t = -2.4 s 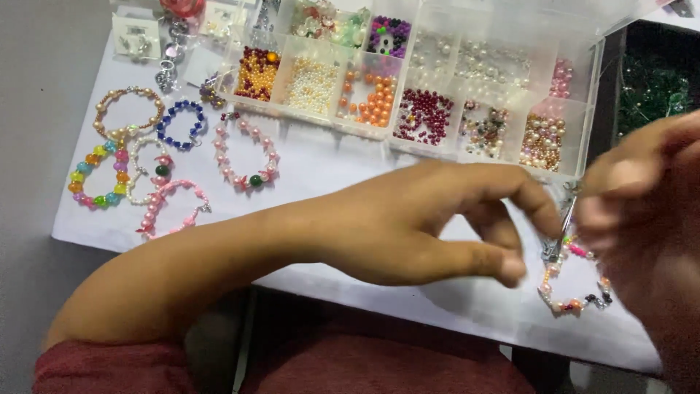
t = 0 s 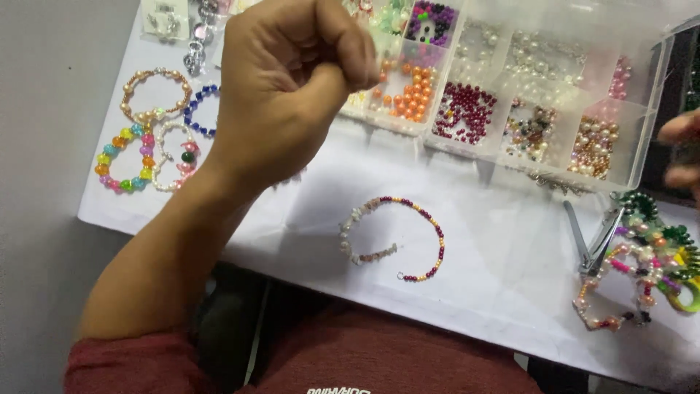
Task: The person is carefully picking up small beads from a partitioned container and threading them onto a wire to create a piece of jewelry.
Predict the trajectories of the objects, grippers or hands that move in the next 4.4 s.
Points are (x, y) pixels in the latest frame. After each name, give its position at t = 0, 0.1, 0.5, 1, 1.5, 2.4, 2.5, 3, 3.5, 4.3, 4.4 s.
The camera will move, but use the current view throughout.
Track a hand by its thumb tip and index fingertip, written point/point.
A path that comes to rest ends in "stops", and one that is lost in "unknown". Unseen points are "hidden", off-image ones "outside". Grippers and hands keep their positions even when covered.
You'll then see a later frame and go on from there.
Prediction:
thin clear beading wire: hidden hidden hidden hidden hidden (520, 158) (518, 160) (521, 161) (524, 165) (520, 178) (519, 180)
dark red bead: hidden hidden hidden hidden hidden (515, 127) (510, 132) (500, 142) (500, 150) (498, 166) (496, 167)
left hand: (339, 70)/(358, 78) (335, 70)/(353, 78) (394, 84)/(405, 77) (474, 91)/(480, 93) (448, 94)/(456, 113) (512, 116)/(521, 116) (504, 128)/(515, 127) (497, 138)/(507, 142) (498, 142)/(506, 153) (496, 159)/(503, 170) (494, 162)/(506, 169)

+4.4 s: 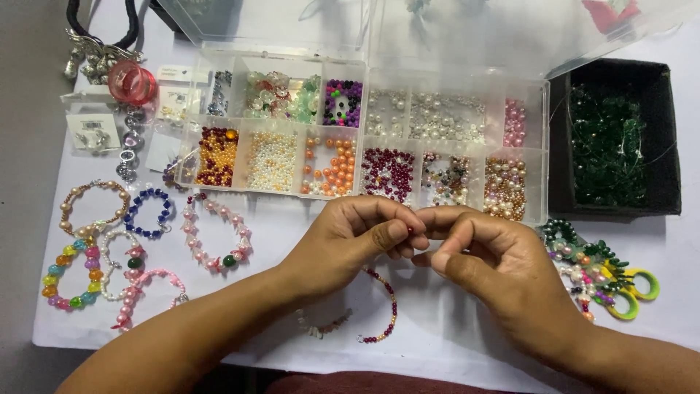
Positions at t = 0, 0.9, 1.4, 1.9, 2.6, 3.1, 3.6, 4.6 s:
thin clear beading wire: (429, 242) (431, 250) (431, 250) (423, 252) (453, 214) (447, 217) (445, 212) (438, 214)
dark red bead: (410, 230) (419, 244) (424, 255) hidden hidden hidden hidden hidden
left hand: (405, 228)/(420, 229) (416, 250)/(423, 240) (420, 256)/(416, 253) (410, 237)/(410, 248) (394, 165)/(394, 184) (381, 171)/(383, 181) (374, 170)/(380, 187) (392, 168)/(401, 170)
right hand: (437, 256)/(447, 271) (433, 259)/(446, 278) (433, 261)/(441, 273) (429, 256)/(425, 247) (465, 215)/(462, 211) (458, 217)/(457, 216) (454, 210)/(452, 212) (447, 215)/(450, 222)

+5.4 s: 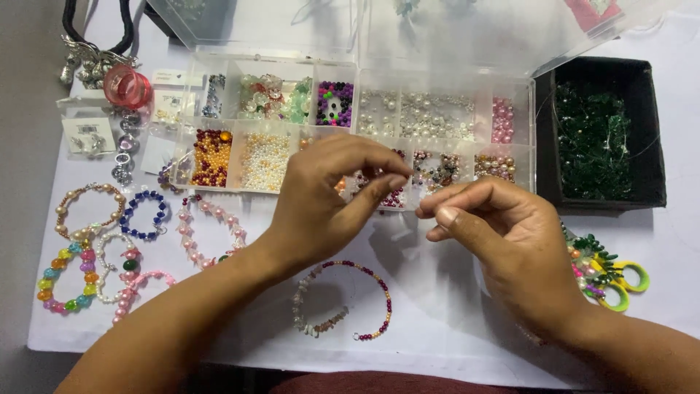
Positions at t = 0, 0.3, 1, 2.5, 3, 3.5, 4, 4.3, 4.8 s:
thin clear beading wire: (429, 212) (436, 224) (434, 227) (436, 229) (428, 224) (428, 223) (433, 218) stops
dark red bead: (408, 178) (422, 209) (421, 214) (431, 231) (412, 226) (395, 222) (379, 218) stops
left hand: (406, 180)/(409, 172) (415, 211)/(425, 209) (416, 215)/(422, 216) (425, 234)/(428, 224) (424, 222)/(429, 224) (420, 215)/(425, 212) (376, 166)/(371, 185) (367, 181)/(372, 184) (379, 172)/(380, 189)
right hand: (440, 212)/(441, 219) (449, 230)/(452, 239) (439, 236)/(443, 251) (437, 238)/(440, 252) (434, 227)/(428, 228) (435, 235)/(435, 239) (443, 221)/(445, 226) stops

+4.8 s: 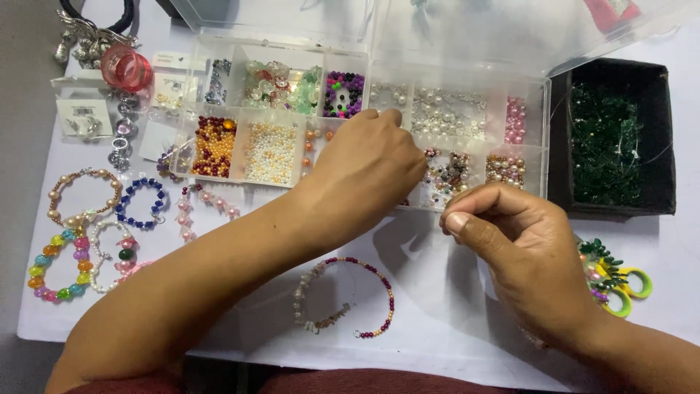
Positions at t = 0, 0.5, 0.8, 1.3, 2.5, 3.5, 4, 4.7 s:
thin clear beading wire: (440, 217) (444, 207) (437, 212) (437, 210) (433, 218) (445, 233) (437, 232) (421, 225)
dark red bead: hidden hidden (417, 185) (422, 200) (430, 218) hidden hidden hidden
left hand: (384, 166)/(385, 183) (405, 166)/(406, 167) (417, 193)/(404, 177) (423, 210)/(412, 186) (429, 212)/(427, 210) (434, 220)/(432, 222) (428, 225)/(428, 225) (393, 207)/(391, 209)
right hand: (449, 218)/(451, 224) (458, 205)/(456, 207) (447, 219)/(451, 220) (452, 215)/(452, 220) (443, 222)/(441, 224) (457, 241)/(454, 219) (442, 239)/(441, 229) (428, 230)/(431, 238)

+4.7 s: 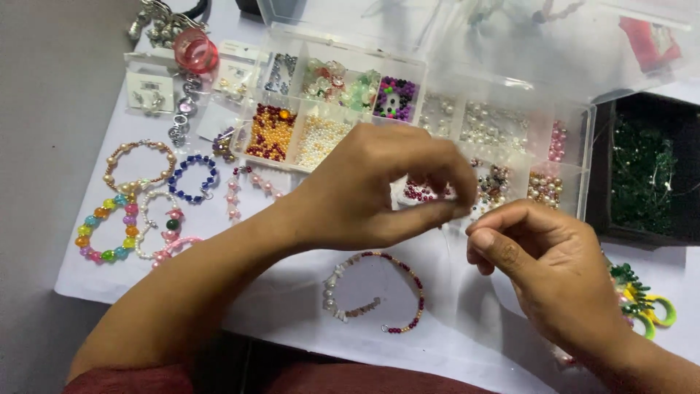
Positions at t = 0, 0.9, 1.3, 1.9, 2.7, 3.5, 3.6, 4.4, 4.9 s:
thin clear beading wire: (467, 229) (444, 238) (438, 239) (440, 237) (434, 222) (431, 209) (432, 208) (423, 216) (418, 218)
small cream bead: hidden hidden hidden hidden (378, 154) hidden hidden (405, 205) (407, 207)
left hand: (461, 203)/(465, 203) (257, 123)/(285, 119) (298, 125)/(313, 143) (304, 131)/(322, 148) (375, 155)/(382, 165) (323, 135)/(324, 145) (333, 133)/(332, 134) (403, 210)/(385, 172) (403, 210)/(390, 174)
right hand: (475, 234)/(475, 242) (451, 249)/(451, 253) (442, 254)/(444, 260) (442, 253)/(442, 260) (439, 226)/(441, 236) (436, 212)/(439, 219) (437, 212)/(438, 218) (432, 227)/(433, 234) (425, 230)/(427, 236)

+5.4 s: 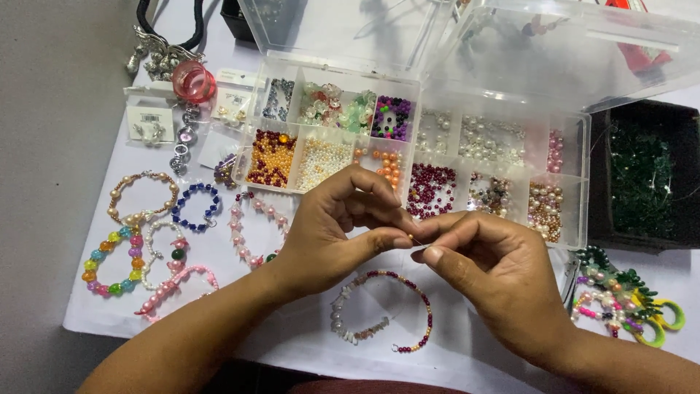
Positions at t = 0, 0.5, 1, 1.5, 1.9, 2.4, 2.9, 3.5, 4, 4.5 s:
small cream bead: (410, 238) (417, 245) (421, 248) (424, 252) (419, 244) (414, 243) stops
small cream bead: hidden hidden hidden hidden hidden hidden hidden (342, 152) (330, 144) hidden
left hand: (408, 242)/(387, 207) (416, 245)/(412, 234) (406, 247)/(411, 241) (403, 236)/(403, 237) (379, 205)/(373, 207) (325, 141)/(330, 150) (316, 170)/(329, 180) (345, 158)/(345, 157) (326, 142)/(333, 149) (322, 159)/(329, 153)
right hand: (428, 254)/(429, 261) (423, 252)/(425, 251) (424, 259)/(420, 249) (427, 266)/(420, 240) (434, 246)/(433, 246) stops

